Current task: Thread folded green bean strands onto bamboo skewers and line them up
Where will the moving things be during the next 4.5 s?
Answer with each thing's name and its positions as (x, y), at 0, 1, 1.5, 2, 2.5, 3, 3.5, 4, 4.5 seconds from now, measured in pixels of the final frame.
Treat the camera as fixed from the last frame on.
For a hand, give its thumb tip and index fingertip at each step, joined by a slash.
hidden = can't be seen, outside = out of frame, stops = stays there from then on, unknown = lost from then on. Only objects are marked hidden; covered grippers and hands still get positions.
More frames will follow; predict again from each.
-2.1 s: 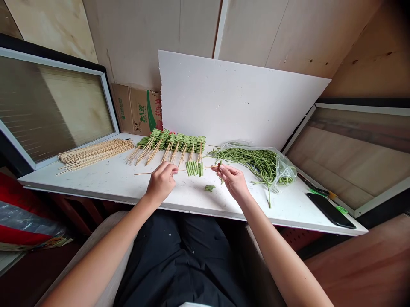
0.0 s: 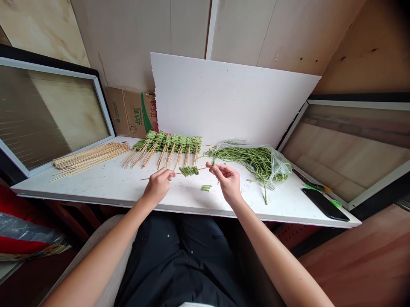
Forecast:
bamboo skewer with green bean pieces: (185, 171) (190, 172) (194, 173) (192, 173) (191, 174) (191, 174) (188, 170) stops
short green bean piece: (213, 164) (214, 165) (206, 168) (204, 170) (203, 171) (203, 170) hidden hidden hidden
right hand: (213, 167)/(213, 166) (215, 165)/(214, 164) (208, 170)/(208, 172) (205, 173)/(205, 172) (204, 175)/(204, 175) (204, 176)/(205, 174) (225, 166)/(225, 164) (236, 169)/(235, 168) (228, 169)/(225, 171)

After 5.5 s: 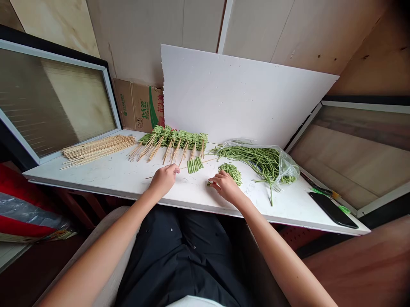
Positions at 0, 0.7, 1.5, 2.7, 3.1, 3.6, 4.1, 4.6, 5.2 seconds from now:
bamboo skewer with green bean pieces: (191, 166) (195, 166) (196, 169) (197, 168) (197, 170) (196, 167) (198, 168) stops
short green bean piece: (210, 182) (226, 165) (225, 166) (227, 166) (226, 167) (226, 164) (227, 163) (223, 165) (212, 167)
right hand: (211, 183)/(207, 181) (229, 165)/(225, 164) (229, 164)/(224, 163) (230, 165)/(227, 165) (229, 167)/(225, 167) (230, 166)/(226, 163) (229, 164)/(227, 165) (226, 165)/(224, 166) (217, 169)/(214, 170)

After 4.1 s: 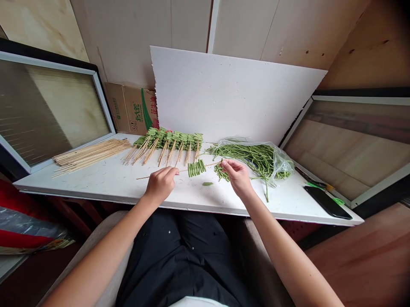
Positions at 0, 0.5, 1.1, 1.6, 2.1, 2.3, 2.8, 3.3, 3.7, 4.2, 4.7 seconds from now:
short green bean piece: (222, 162) (218, 164) (207, 167) hidden hidden hidden hidden hidden hidden hidden hidden
short green bean piece: (208, 183) (208, 183) (208, 183) (208, 183) (212, 178) (217, 167) (221, 164) (221, 165) (220, 166) stops
right hand: (222, 162)/(221, 164) (219, 164)/(218, 166) (211, 169)/(209, 169) (209, 183)/(206, 183) (210, 177)/(209, 176) (218, 167)/(215, 167) (222, 163)/(217, 163) (222, 164)/(218, 164) (221, 166)/(218, 165) stops

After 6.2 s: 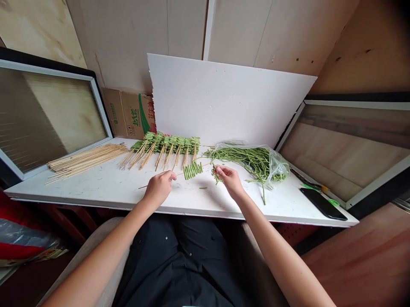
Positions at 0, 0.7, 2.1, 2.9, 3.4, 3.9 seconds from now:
right hand: (216, 168)/(214, 168) (219, 166)/(217, 169) (217, 168)/(214, 169) (213, 171)/(211, 173) (210, 171)/(208, 170) (227, 165)/(226, 165)

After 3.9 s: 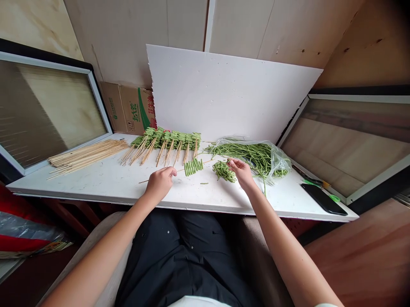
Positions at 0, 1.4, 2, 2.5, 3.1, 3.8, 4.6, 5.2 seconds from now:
bamboo skewer with green bean pieces: (189, 168) (188, 168) (190, 170) (188, 171) (187, 170) (188, 170) (191, 170) (177, 172)
short green bean piece: (204, 182) (215, 166) (216, 165) (216, 165) (215, 165) (214, 166) (208, 166) hidden
left hand: (169, 175)/(175, 176) (168, 174)/(176, 175) (168, 177)/(176, 176) (165, 178)/(175, 177) (164, 177)/(174, 176) (164, 177)/(174, 177) (169, 176)/(177, 176) (156, 178)/(161, 179)
right hand: (229, 161)/(227, 161) (217, 165)/(214, 166) (218, 164)/(217, 165) (218, 164)/(216, 165) (216, 165)/(215, 165) (214, 166)/(214, 168) (214, 167)/(211, 166) (240, 161)/(237, 155)

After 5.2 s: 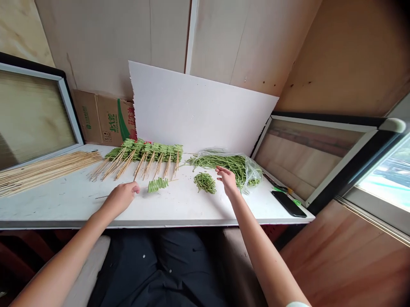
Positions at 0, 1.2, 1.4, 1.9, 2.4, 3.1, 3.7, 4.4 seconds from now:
bamboo skewer with green bean pieces: (154, 186) (147, 188) (144, 188) (120, 191) stops
long green bean strand: hidden (226, 156) (223, 144) (212, 140) (171, 168) (168, 175) (170, 185) (161, 181)
left hand: (131, 193)/(137, 194) (123, 195)/(125, 197) (122, 194)/(125, 195) (119, 188)/(120, 192) (170, 178)/(168, 168) (151, 177)/(152, 175) (169, 186)/(173, 187) (164, 181)/(168, 183)
right hand: (218, 172)/(215, 166) (227, 156)/(226, 157) (222, 146)/(222, 146) (211, 136)/(214, 139) (171, 168)/(174, 170) (183, 174)/(186, 172) (174, 188)/(170, 186) (194, 171)/(195, 172)

